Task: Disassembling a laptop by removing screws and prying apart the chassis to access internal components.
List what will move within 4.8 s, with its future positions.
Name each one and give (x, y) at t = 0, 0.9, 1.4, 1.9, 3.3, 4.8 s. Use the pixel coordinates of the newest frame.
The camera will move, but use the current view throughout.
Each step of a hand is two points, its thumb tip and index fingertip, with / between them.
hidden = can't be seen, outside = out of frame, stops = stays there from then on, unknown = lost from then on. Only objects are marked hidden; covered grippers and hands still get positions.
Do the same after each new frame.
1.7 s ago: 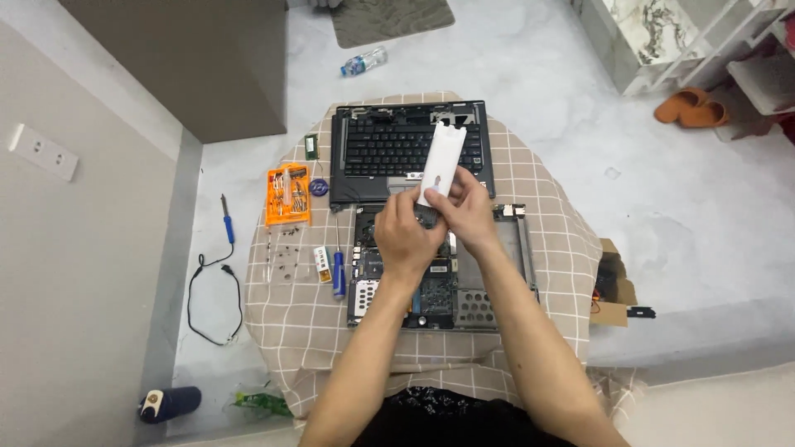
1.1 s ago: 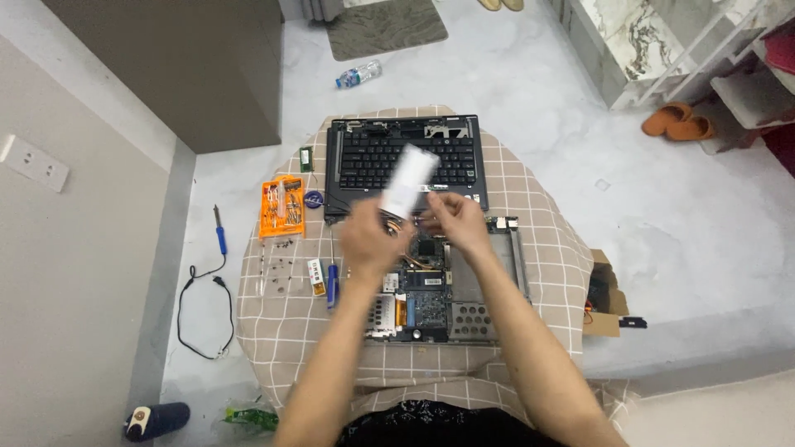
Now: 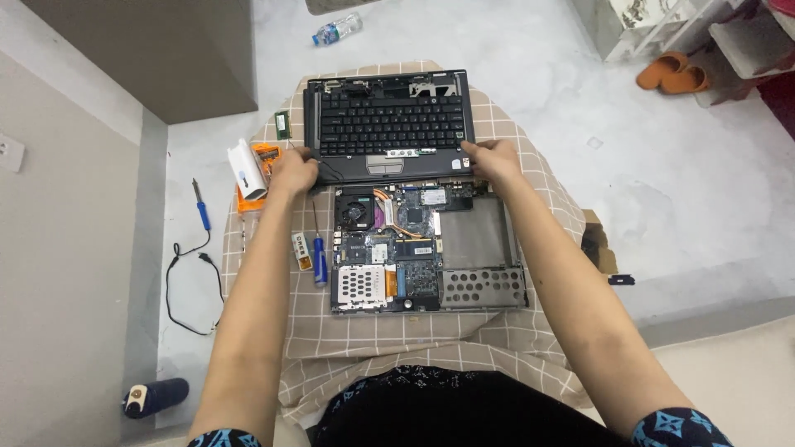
black laptop keyboard: (393, 127) (393, 127) (386, 131) (380, 128) (286, 96) (369, 137)
laptop palmrest cover with touchpad: (393, 150) (394, 155) (394, 160) (394, 160) (455, 126) (570, 218)
left hand: (313, 165)/(311, 154) (336, 149)/(326, 153) (335, 156)/(313, 148) (325, 144)/(302, 140) (271, 154)/(224, 145) (360, 194)/(347, 184)
right hand: (466, 144)/(479, 151) (449, 151)/(467, 146) (469, 126)/(470, 140) (443, 131)/(459, 135) (544, 133)/(543, 137) (616, 287)/(602, 279)

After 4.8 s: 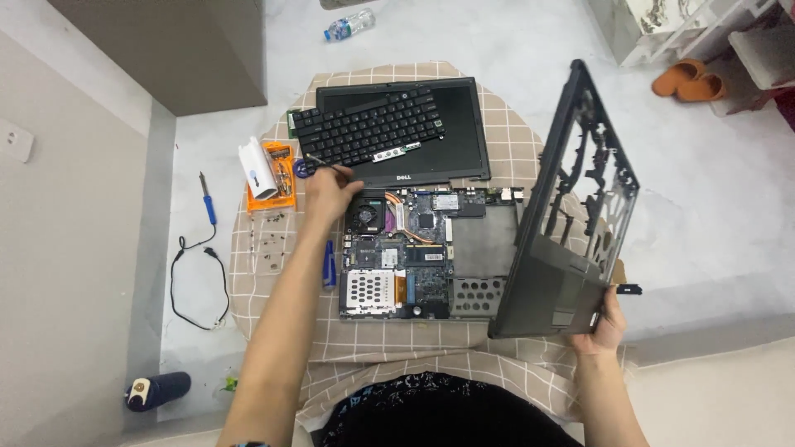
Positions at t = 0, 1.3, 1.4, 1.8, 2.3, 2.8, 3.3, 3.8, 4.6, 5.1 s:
laptop palmrest cover with touchpad: (571, 217) (464, 246) (457, 251) (439, 252) (435, 254) (437, 252) (441, 256) (450, 270) (442, 280) (443, 283)
laptop base with motherboard: (435, 253) (435, 253) (435, 253) (435, 253) (435, 253) (436, 245) (440, 241) (453, 247) (450, 261) (448, 269)
left hand: (362, 187)/(350, 177) (313, 224)/(343, 222) (355, 243)/(349, 230) (358, 262)/(339, 239) (357, 263)/(339, 238) (357, 247)/(336, 229) (314, 232)/(323, 230) (296, 259)/(335, 259) (309, 273)/(330, 250) (372, 280)/(349, 251)
right hand: (615, 287)/(602, 279) (568, 284)/(567, 269) (554, 279)/(557, 267) (523, 277)/(538, 267) (517, 274)/(532, 261) (516, 254)/(531, 260) (565, 260)/(544, 270) (643, 264)/(578, 248) (525, 283)/(539, 250) (454, 286)/(455, 253)

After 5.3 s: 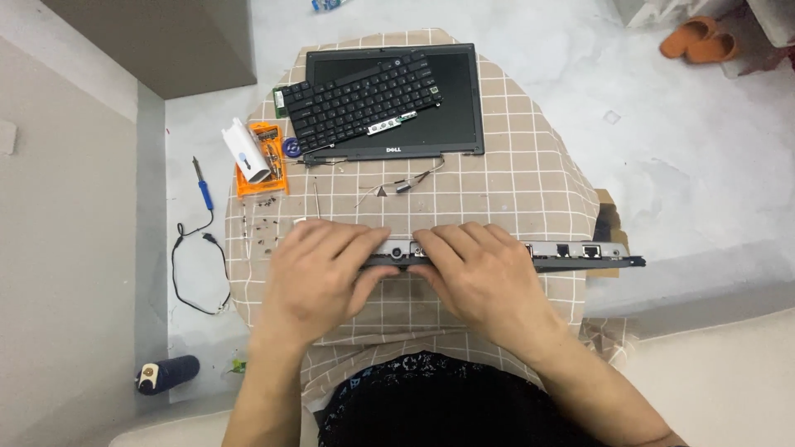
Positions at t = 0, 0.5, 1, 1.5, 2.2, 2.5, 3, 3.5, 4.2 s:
laptop palmrest cover with touchpad: (447, 262) (448, 265) (448, 261) (456, 261) (459, 261) (456, 260) (456, 260) (468, 268) (464, 268)
laptop base with motherboard: (447, 250) (448, 255) (449, 249) (459, 248) (463, 247) (461, 246) (457, 249) (468, 256) (461, 257)
left hand: (391, 264)/(389, 231) (397, 268)/(384, 242) (399, 257)/(380, 236) (456, 258)/(432, 229) (466, 250)/(439, 235) (461, 249)/(435, 235) (435, 258)/(411, 230) (332, 277)/(326, 244) (327, 276)/(334, 242)
right hand: (420, 265)/(418, 233) (473, 275)/(469, 247) (503, 262)/(513, 231) (606, 265)/(588, 232) (566, 266)/(578, 235) (550, 264)/(552, 228) (473, 260)/(479, 235) (379, 269)/(385, 243) (376, 267)/(380, 244)

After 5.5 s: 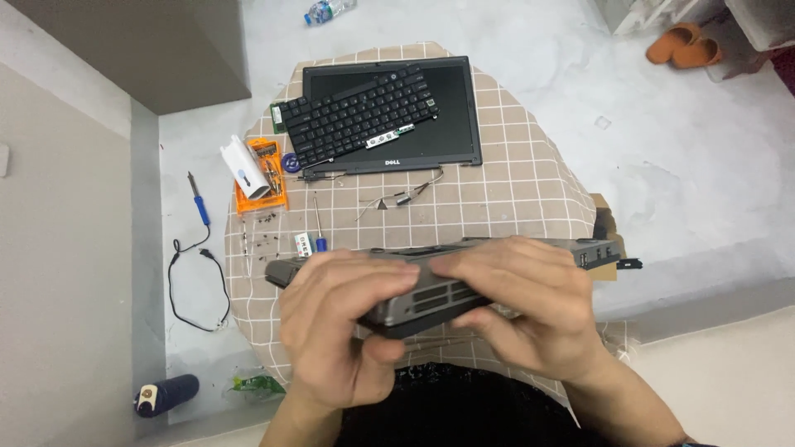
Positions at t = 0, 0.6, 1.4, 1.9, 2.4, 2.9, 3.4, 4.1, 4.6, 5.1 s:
laptop palmrest cover with touchpad: (435, 315) (452, 254) (457, 259) (439, 268) (406, 264) (407, 241) (387, 236) (386, 220) (457, 243) (479, 221)
laptop base with motherboard: (435, 286) (453, 232) (458, 241) (439, 249) (407, 242) (396, 206) (387, 217) (393, 201) (457, 225) (479, 209)
left hand: (410, 333)/(404, 273) (413, 262)/(388, 226) (452, 259)/(416, 212) (488, 275)/(492, 273) (456, 264)/(471, 267) (427, 243)/(424, 251) (418, 242)/(400, 183) (360, 209)/(342, 181) (345, 256)/(335, 210) (364, 219)/(372, 201)
right hand: (455, 309)/(451, 267) (606, 250)/(590, 198) (580, 267)/(589, 220) (556, 298)/(550, 233) (560, 266)/(465, 232) (491, 230)/(433, 187) (452, 265)/(420, 176) (470, 233)/(452, 199) (481, 242)/(486, 209) (460, 224)/(472, 199)

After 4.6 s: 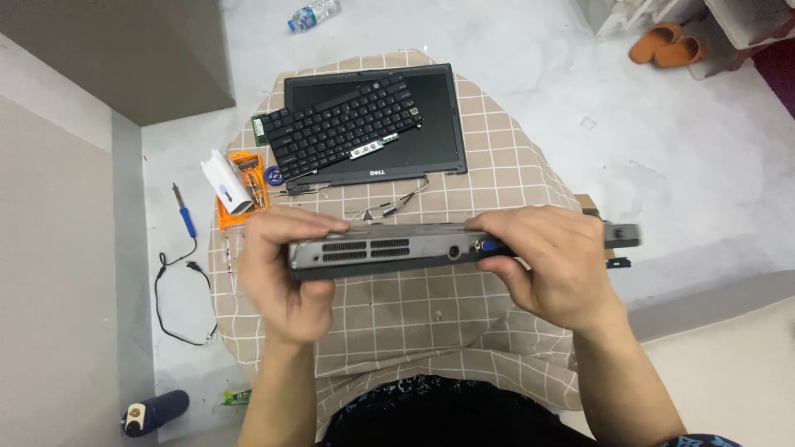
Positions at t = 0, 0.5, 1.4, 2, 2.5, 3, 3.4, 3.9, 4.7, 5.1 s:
laptop palmrest cover with touchpad: (441, 261) (467, 233) (472, 225) (468, 223) (470, 224) (475, 235) (480, 231) (494, 215) (436, 218) (440, 224)
laptop base with motherboard: (441, 242) (466, 221) (472, 209) (468, 205) (471, 205) (476, 220) (481, 212) (488, 193) (437, 191) (442, 192)
left hand: (325, 281)/(317, 230) (349, 235)/(360, 214) (396, 224)/(347, 199) (386, 218)/(345, 198) (383, 217)/(347, 203) (379, 238)/(338, 208) (368, 241)/(314, 240) (358, 258)/(322, 256) (393, 227)/(373, 214) (417, 214)/(403, 194)
right hand: (467, 258)/(471, 223) (448, 236)/(459, 211) (432, 231)/(453, 203) (410, 222)/(448, 204) (406, 221)/(447, 203) (542, 233)/(625, 189) (575, 226)/(613, 224) (612, 171)/(651, 165) (405, 201)/(409, 197) (528, 202)/(536, 175)

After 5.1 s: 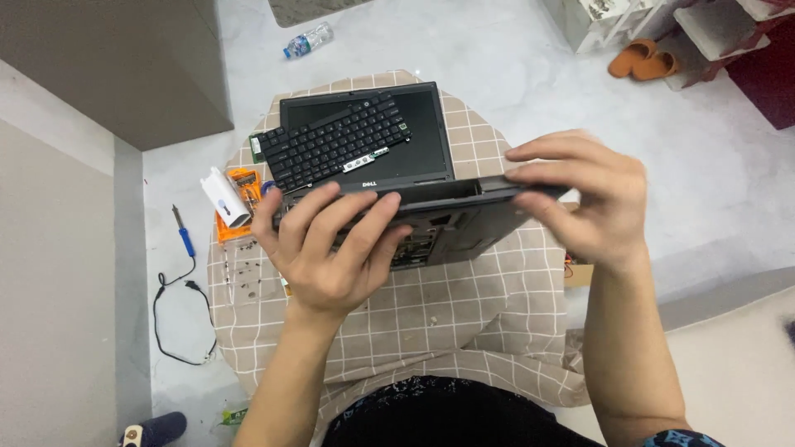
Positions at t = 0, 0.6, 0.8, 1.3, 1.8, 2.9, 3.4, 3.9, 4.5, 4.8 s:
laptop palmrest cover with touchpad: (429, 223) (387, 229) (391, 236) (396, 226) (449, 203) (443, 245) (448, 242) (452, 237) (451, 245) (450, 243)
laptop base with motherboard: (429, 194) (386, 198) (390, 207) (396, 195) (449, 175) (445, 222) (451, 219) (456, 215) stops
left hand: (407, 214)/(393, 196) (522, 196)/(506, 187) (549, 203)/(502, 191) (581, 217)/(502, 195) (492, 190)/(423, 122) (359, 187)/(307, 170) (463, 228)/(442, 210) (477, 235)/(445, 206) (476, 234)/(434, 205) (467, 229)/(436, 201)
right hand: (509, 202)/(514, 176) (559, 172)/(532, 169) (538, 189)/(512, 208) (528, 187)/(541, 211) (458, 114)/(436, 121) (474, 211)/(453, 223) (484, 216)/(465, 222) (483, 210)/(474, 228) (552, 214)/(505, 215) (524, 284)/(530, 262)

